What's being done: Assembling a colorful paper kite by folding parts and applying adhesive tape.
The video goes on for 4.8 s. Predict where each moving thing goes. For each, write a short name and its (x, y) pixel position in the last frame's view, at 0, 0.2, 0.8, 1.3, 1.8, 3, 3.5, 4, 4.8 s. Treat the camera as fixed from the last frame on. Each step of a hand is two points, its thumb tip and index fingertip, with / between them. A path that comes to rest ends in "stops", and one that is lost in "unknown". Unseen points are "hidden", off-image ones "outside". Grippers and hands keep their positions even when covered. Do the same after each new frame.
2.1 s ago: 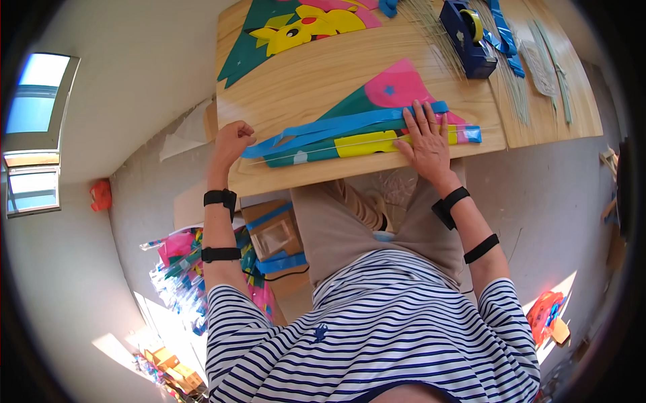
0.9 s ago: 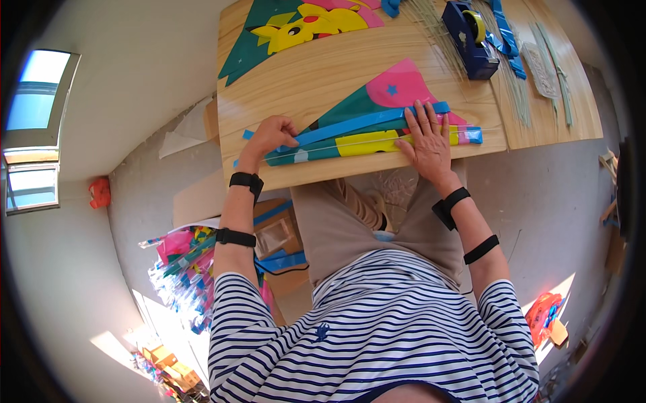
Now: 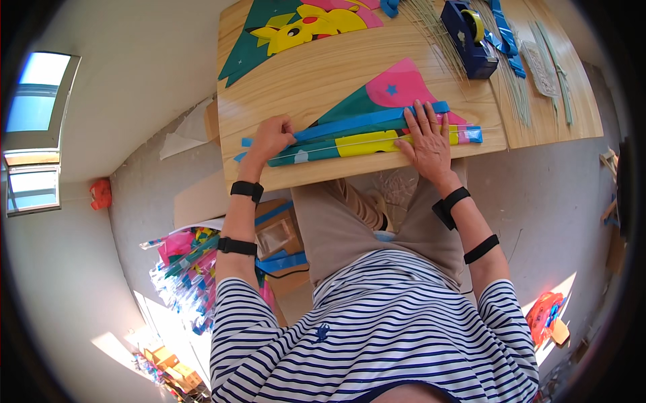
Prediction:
blue ribbon tail: (351, 123) (350, 123) (352, 122) (365, 120) (375, 116) (380, 116) (380, 117) (383, 117) (386, 116)
left hand: (292, 141)/(288, 135) (290, 142)/(289, 136) (281, 145)/(282, 136) (332, 132)/(336, 123) (366, 122)/(365, 115) (362, 122)/(368, 113) (368, 121)/(366, 113) (373, 117)/(365, 117) (375, 117)/(363, 117)

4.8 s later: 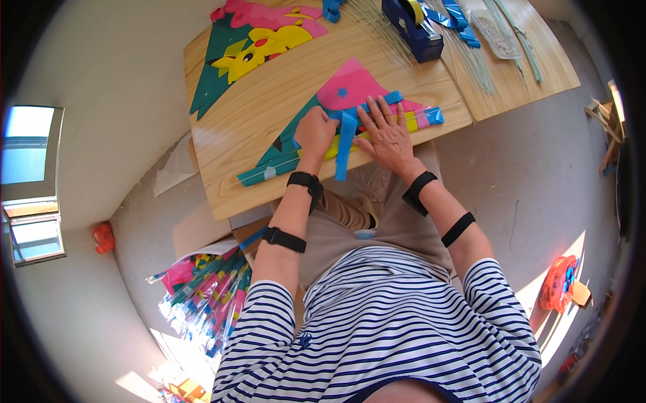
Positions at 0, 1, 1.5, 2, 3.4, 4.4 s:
left hand: (336, 122)/(325, 124) (337, 126)/(334, 126) (338, 134)/(336, 124) (341, 138)/(338, 122) stops

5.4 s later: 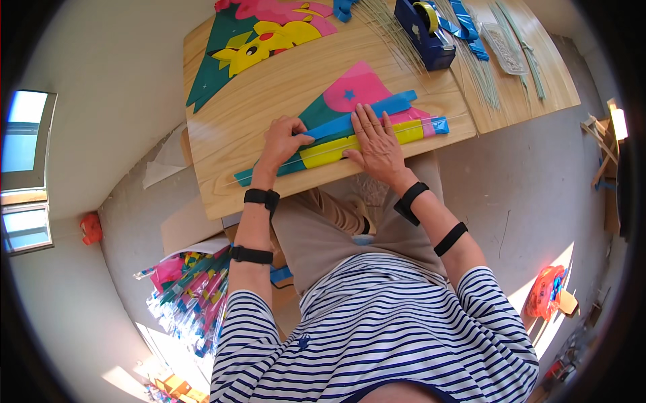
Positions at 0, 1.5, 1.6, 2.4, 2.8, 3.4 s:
left hand: (310, 140)/(302, 134) (309, 136)/(303, 134) (309, 136)/(303, 134) (296, 144)/(296, 138) (307, 140)/(302, 137) (299, 142)/(292, 140)

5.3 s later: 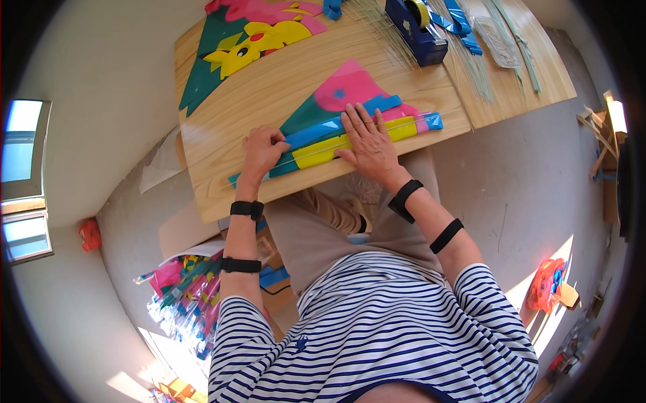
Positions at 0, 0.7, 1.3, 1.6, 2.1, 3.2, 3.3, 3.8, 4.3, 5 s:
colorful cartoon kite: hidden (337, 129) (338, 130) (337, 130) (337, 130) (333, 117) stops
left hand: (286, 146)/(282, 144) (298, 154)/(302, 146) (297, 164)/(297, 151) (303, 170)/(298, 156) (298, 162)/(295, 155) (288, 141)/(288, 135) (289, 141)/(289, 136) (289, 140)/(288, 134) (290, 138)/(287, 137) (325, 160)/(317, 131)

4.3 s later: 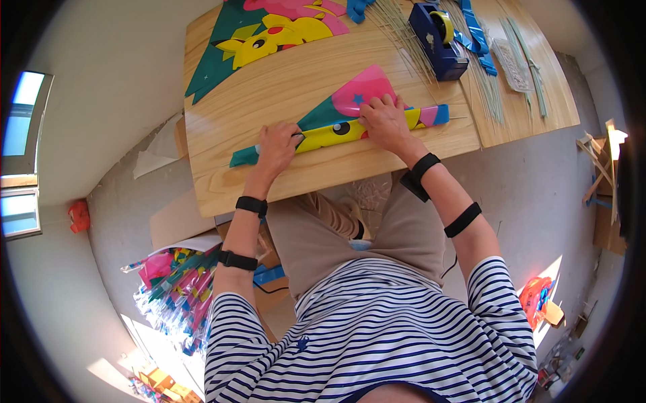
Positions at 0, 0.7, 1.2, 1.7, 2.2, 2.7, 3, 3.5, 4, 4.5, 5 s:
colorful cartoon kite: (345, 121) (345, 121) (348, 141) (348, 140) (353, 143) (349, 142) (343, 143) (342, 143) (351, 142) (351, 142) (348, 130)
left hand: (300, 137)/(296, 136) (334, 163)/(330, 134) (338, 186)/(332, 151) (340, 190)/(333, 150) (341, 190)/(334, 149) (338, 188)/(334, 148) (338, 190)/(334, 148) (264, 188)/(243, 156) (322, 172)/(318, 153) (321, 167)/(314, 150) (314, 143)/(305, 143)
right hand: (362, 119)/(365, 115) (362, 120)/(364, 115) (365, 140)/(369, 134) (343, 145)/(345, 138) (341, 141)/(347, 135) (336, 159)/(339, 136) (344, 185)/(345, 142) (348, 187)/(346, 142) (346, 183)/(345, 144) (395, 155)/(386, 136) (389, 132)/(395, 122)

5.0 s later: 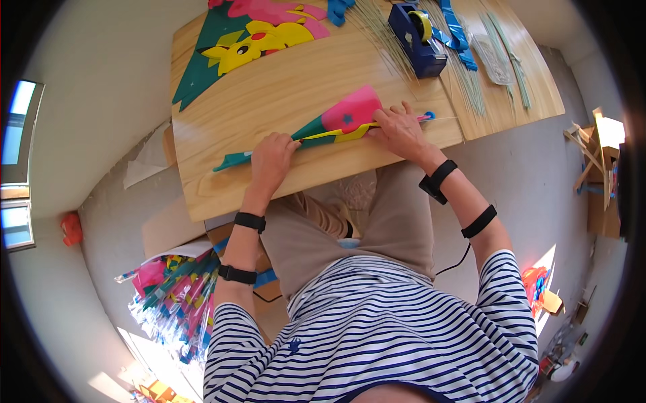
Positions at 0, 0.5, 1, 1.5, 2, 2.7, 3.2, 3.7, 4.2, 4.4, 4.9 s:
colorful cartoon kite: (331, 131) (330, 128) (320, 128) (317, 129) (318, 127) (310, 153) stops
left hand: (299, 145)/(290, 145) (299, 133)/(287, 134) (299, 131)/(284, 129) (264, 150)/(250, 137) (303, 170)/(289, 138) (255, 191)/(234, 165) unknown
right hand: (372, 131)/(378, 121) (367, 121)/(379, 105) (356, 145)/(355, 112) (355, 145)/(355, 112) unknown

